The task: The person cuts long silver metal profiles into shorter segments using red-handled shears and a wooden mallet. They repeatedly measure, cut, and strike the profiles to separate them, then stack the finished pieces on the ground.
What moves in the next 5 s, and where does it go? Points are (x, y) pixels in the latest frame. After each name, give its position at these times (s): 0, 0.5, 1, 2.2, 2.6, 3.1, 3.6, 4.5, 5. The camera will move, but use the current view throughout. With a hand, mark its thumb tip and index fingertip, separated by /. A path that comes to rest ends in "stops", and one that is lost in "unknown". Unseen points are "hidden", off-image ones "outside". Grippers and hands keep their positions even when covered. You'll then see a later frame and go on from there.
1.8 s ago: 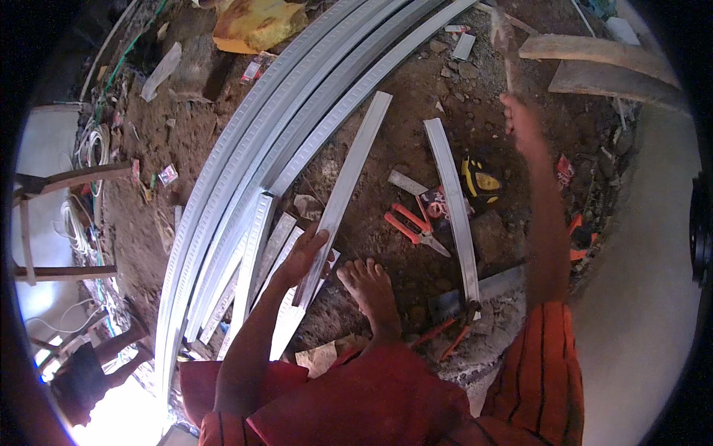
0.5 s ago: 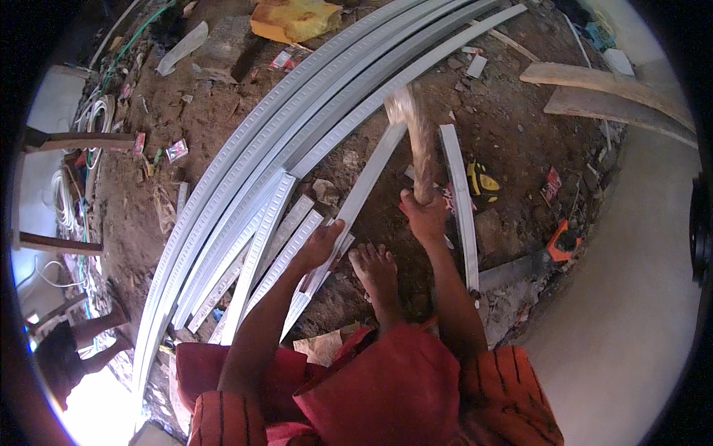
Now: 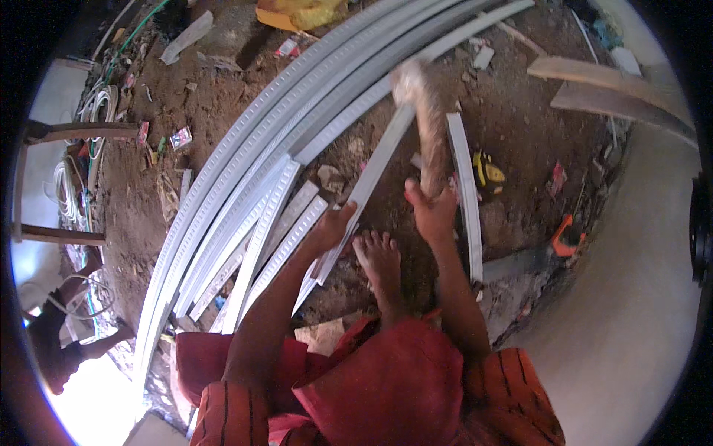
wooden mallet: (428, 120) (475, 118) (415, 120) (474, 74) (455, 79) (422, 111) (526, 87) (497, 127) (463, 133)
short silver metal profile: (367, 184) (394, 158) (382, 159) (347, 172) (355, 171) (360, 169) (372, 183) (372, 185) (386, 166)
left hand: (353, 204)/(348, 215) (391, 197)/(369, 181) (382, 189)/(365, 187) (334, 208)/(317, 194) (341, 212)/(323, 195) (350, 213)/(329, 184) (358, 209)/(348, 210) (356, 213)/(354, 215) (371, 209)/(356, 178)
right hand: (415, 180)/(423, 178) (458, 178)/(453, 168) (409, 169)/(411, 167) (454, 135)/(442, 132) (438, 141)/(433, 140) (418, 178)/(414, 176) (461, 143)/(453, 136) (414, 193)/(417, 180) (440, 187)/(432, 184)

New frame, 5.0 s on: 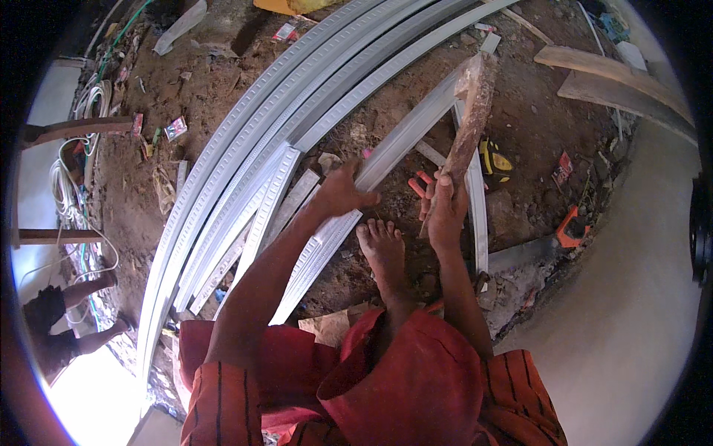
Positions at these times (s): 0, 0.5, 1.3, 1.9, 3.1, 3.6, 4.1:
wooden mallet: (472, 120) (559, 157) (512, 107) (494, 59) (464, 56) (478, 51) (479, 42)
short silver metal profile: (390, 153) (379, 130) (377, 135) (372, 139) (365, 150) (368, 147) (370, 145)
left hand: (375, 197)/(359, 165) (354, 169)/(347, 143) (345, 172)/(327, 154) (346, 180)/(327, 164) (352, 184)/(331, 167) stops
right hand: (448, 176)/(439, 172) (524, 195)/(528, 184) (499, 115)/(510, 83) (481, 76)/(461, 43) (445, 54)/(451, 43) (468, 37)/(476, 31) (463, 37)/(473, 27)

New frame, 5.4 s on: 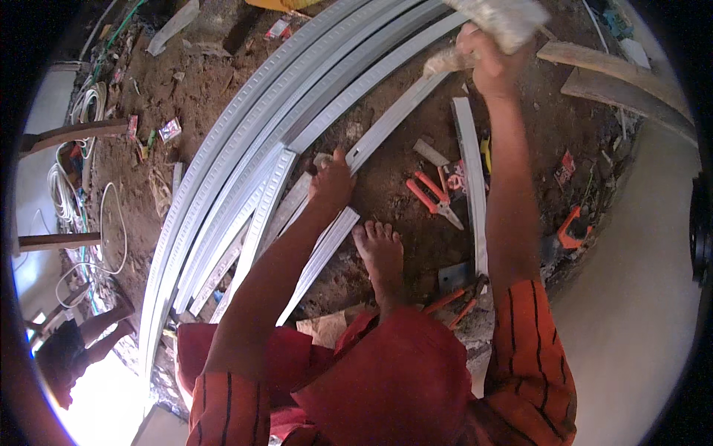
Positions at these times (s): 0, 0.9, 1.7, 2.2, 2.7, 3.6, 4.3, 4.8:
wooden mallet: (485, 31) (468, 27) (465, 5) (462, 35) (461, 45) hidden (525, 41) (511, 39)
short silver metal profile: (371, 139) (370, 140) (365, 137) (380, 129) (391, 121) (389, 111) (396, 105) (396, 118)
left hand: (351, 180)/(333, 162) (353, 176)/(336, 157) (349, 177)/(333, 161) (373, 161)/(355, 138) (377, 150)/(365, 130) (373, 148)/(363, 126) (372, 144)/(360, 122) (372, 155)/(362, 123)
right hand: (454, 21)/(455, 5) (451, 17)/(456, 14) outside (432, 45)/(436, 31) (433, 44)/(446, 38) outside (509, 35)/(515, 26) (490, 24)/(499, 17)

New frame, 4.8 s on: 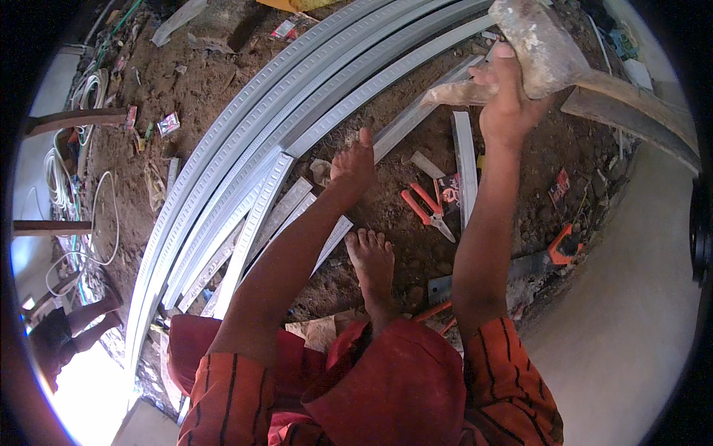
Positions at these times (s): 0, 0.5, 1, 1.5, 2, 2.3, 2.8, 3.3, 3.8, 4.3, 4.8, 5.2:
wooden mallet: (521, 65) (538, 61) (538, 36) (542, 30) (551, 10) (471, 55) (562, 49) (535, 58) (481, 81) (436, 92) (575, 92) (538, 75)
short silver metal profile: (397, 129) (390, 126) (387, 133) (387, 130) (391, 130) (390, 135) (385, 131) (387, 128) (376, 136) (373, 143) (382, 131) (391, 123)
left hand: (370, 165)/(363, 132) (358, 161)/(351, 142) (352, 169)/(352, 148) (349, 167)/(350, 142) (348, 176)/(349, 140) (356, 176)/(351, 142) (351, 179)/(348, 145) (350, 169)/(347, 146) (345, 170)/(347, 141) (352, 168)/(348, 148) (363, 170)/(349, 152) (376, 160)/(365, 143)
right hand: (503, 48)/(511, 42) (512, 34)/(515, 28) (520, 17)/(528, 7) (530, 8)/outside outside (451, 56)/(459, 46) (554, 33)/(542, 27) (517, 52)/(527, 42) (463, 87)/(481, 75) (418, 91)/(426, 87) (544, 34)/(540, 28) (523, 48)/(526, 27)

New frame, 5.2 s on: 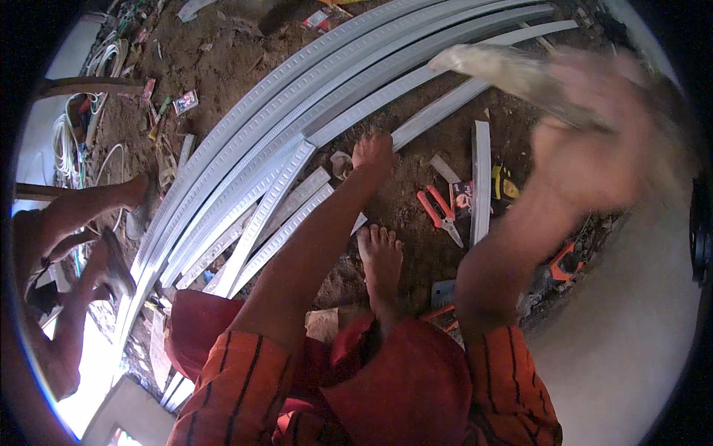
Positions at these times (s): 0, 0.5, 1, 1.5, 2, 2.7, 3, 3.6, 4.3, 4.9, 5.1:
wooden mallet: (579, 106) (597, 104) (570, 104) (517, 207) hidden hidden hidden hidden hidden hidden hidden
short silver metal profile: (418, 125) (427, 123) (414, 130) (406, 135) (284, 242) (275, 226) (274, 230) (281, 206) (242, 276) (235, 296) (235, 302)
long silver metal profile: hidden hidden hidden hidden (159, 374) (159, 374) (159, 374) (161, 372) (139, 368) (146, 373) (148, 374)
left hand: (398, 158)/(389, 141) (396, 157)/(389, 143) (404, 158)/(384, 145) (327, 200)/(311, 174) (231, 250)/(220, 228) (180, 327)/(174, 329) (203, 340)/(199, 343) (198, 323)/(202, 338) (172, 334)/(177, 319) (181, 334)/(188, 324) (182, 335)/(191, 324)
right hand: (571, 80)/(575, 61) (483, 76)/(492, 67) (531, 116)/(558, 116) (423, 177)/(448, 130) (256, 258)/(263, 220) (248, 242)/(270, 226) (254, 246)/(278, 222) (272, 214)/(257, 205) (228, 290)/(238, 265) (214, 308)/(238, 295) (214, 315)/(233, 297)

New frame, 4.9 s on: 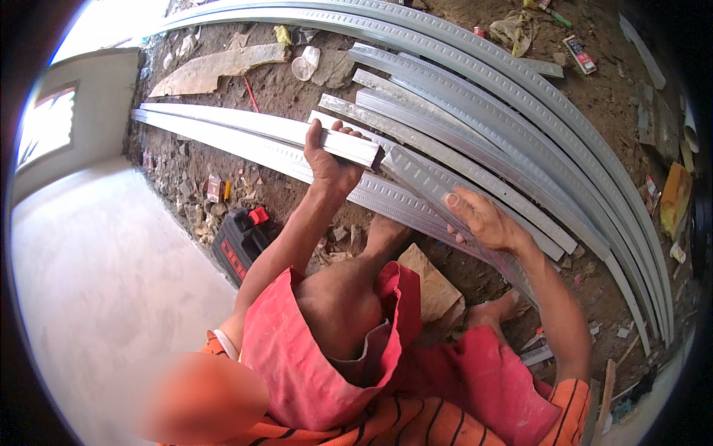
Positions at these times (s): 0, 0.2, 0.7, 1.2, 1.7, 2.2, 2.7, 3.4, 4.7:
short silver metal profile: (472, 219) (466, 221) (451, 221) (445, 221) (442, 225) (443, 231) (444, 227) (643, 234) (563, 257)
long silver metal profile: (256, 123) (255, 126) (264, 131) (263, 137) (266, 144) (266, 148) (269, 148) (379, 164) hidden
left hand: (316, 120)/(338, 125) (317, 123)/(339, 129) (314, 131)/(339, 137) (307, 140)/(334, 144) (306, 151)/(334, 158) (302, 160)/(332, 165) (315, 151)/(342, 159) (547, 243)/(556, 162) (536, 248)/(554, 230)
right hand: (449, 197)/(449, 202) (440, 201)/(442, 196) (407, 183)/(409, 193) (386, 183)/(398, 191) (386, 195)/(394, 193) (382, 205)/(393, 197) (392, 189)/(403, 194) unknown

